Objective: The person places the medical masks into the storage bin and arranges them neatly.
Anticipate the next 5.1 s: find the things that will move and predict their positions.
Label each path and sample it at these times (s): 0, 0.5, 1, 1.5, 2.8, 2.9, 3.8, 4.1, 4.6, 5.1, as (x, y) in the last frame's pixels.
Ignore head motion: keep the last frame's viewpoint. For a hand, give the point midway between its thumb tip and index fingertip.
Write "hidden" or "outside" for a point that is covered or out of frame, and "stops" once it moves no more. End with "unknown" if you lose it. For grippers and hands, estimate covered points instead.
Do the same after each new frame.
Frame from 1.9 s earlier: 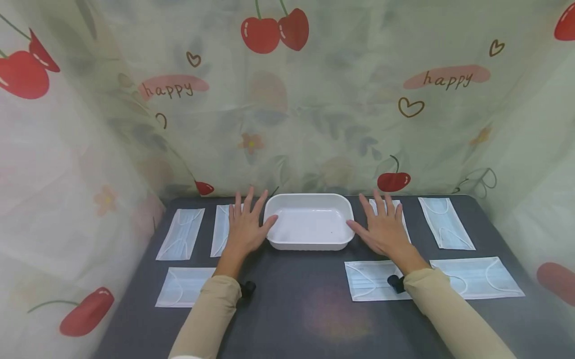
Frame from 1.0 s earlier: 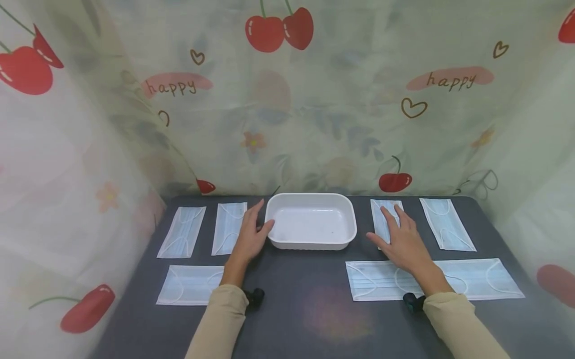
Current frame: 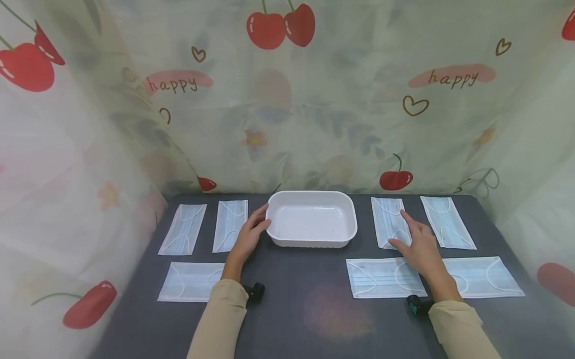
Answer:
light blue medical mask: (391, 221) (391, 221) (390, 222) (391, 220) (397, 204) (397, 202) (372, 195) (359, 199) (345, 204) (329, 210)
right hand: (394, 224) (404, 229) (405, 236) (404, 235) (422, 209) (422, 208) (402, 191) (390, 190) (372, 192) (353, 193)

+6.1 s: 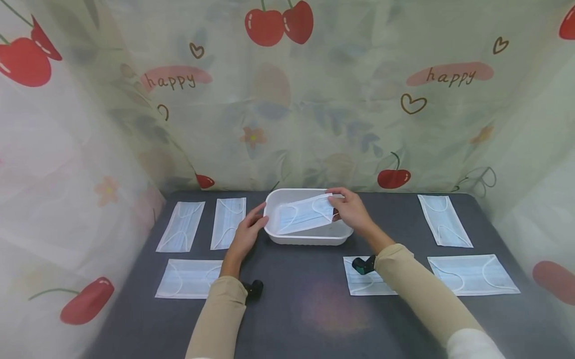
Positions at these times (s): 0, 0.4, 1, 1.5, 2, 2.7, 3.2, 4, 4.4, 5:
right hand: (326, 195) (320, 198) (320, 202) (320, 203) (323, 208) (345, 213) (356, 219) (374, 234) (382, 242) (389, 251)

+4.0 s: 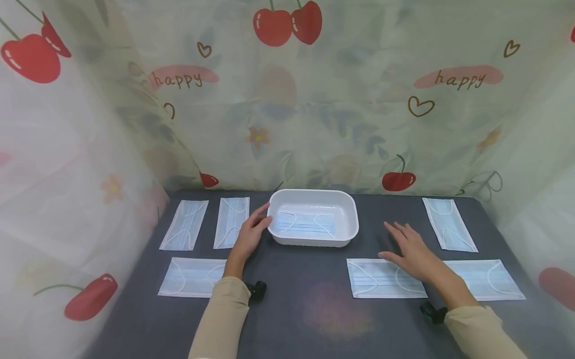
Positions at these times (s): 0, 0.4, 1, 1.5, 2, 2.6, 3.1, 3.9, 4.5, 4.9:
light blue medical mask: (385, 278) (385, 278) (385, 278) (385, 278) (382, 280) (374, 273) (370, 265) (358, 238) (349, 220) (335, 216)
right hand: (378, 236) (386, 244) (393, 254) (393, 262) (389, 261) (383, 252) (386, 245) (381, 223) (375, 206) (359, 201)

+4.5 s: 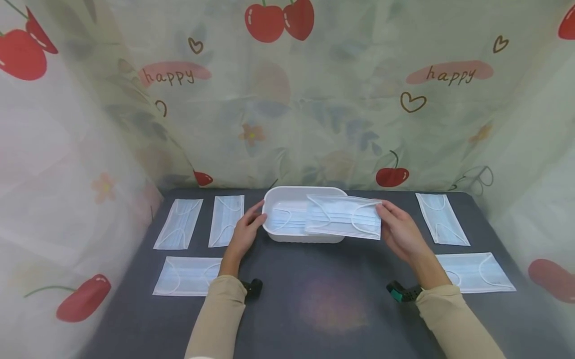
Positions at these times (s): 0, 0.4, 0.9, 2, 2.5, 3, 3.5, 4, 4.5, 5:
light blue medical mask: (343, 216) (330, 212) (313, 211) (297, 212) (299, 214) (300, 219) stops
right hand: (369, 202) (353, 198) (336, 196) (316, 198) (315, 199) (317, 198) (316, 199) (324, 201) (335, 198) (349, 200)

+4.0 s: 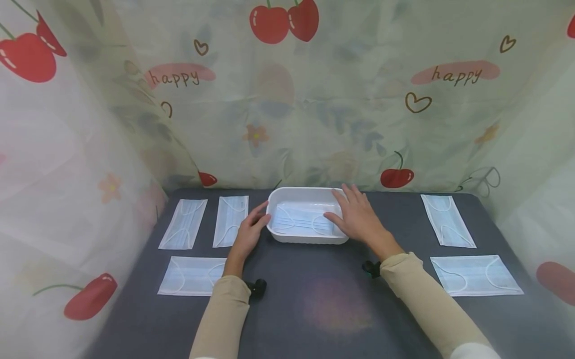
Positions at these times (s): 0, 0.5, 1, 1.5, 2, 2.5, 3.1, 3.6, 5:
right hand: (328, 202) (339, 199) (354, 201) (367, 203) (381, 205) (396, 207) (416, 212) (430, 217) (449, 230)

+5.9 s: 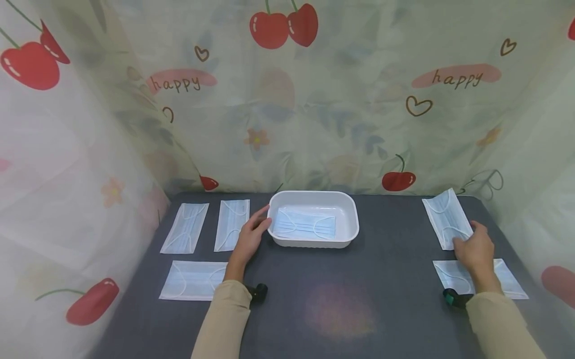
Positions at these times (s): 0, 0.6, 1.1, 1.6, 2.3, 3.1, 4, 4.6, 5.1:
light blue medical mask: (447, 218) (444, 212) (439, 210) (429, 206) (413, 204) (392, 202) (359, 201) (338, 204) (322, 205)
right hand: (461, 229) (463, 222) (464, 215) (461, 208) (448, 200) (426, 193) (391, 189) (368, 190) (351, 191)

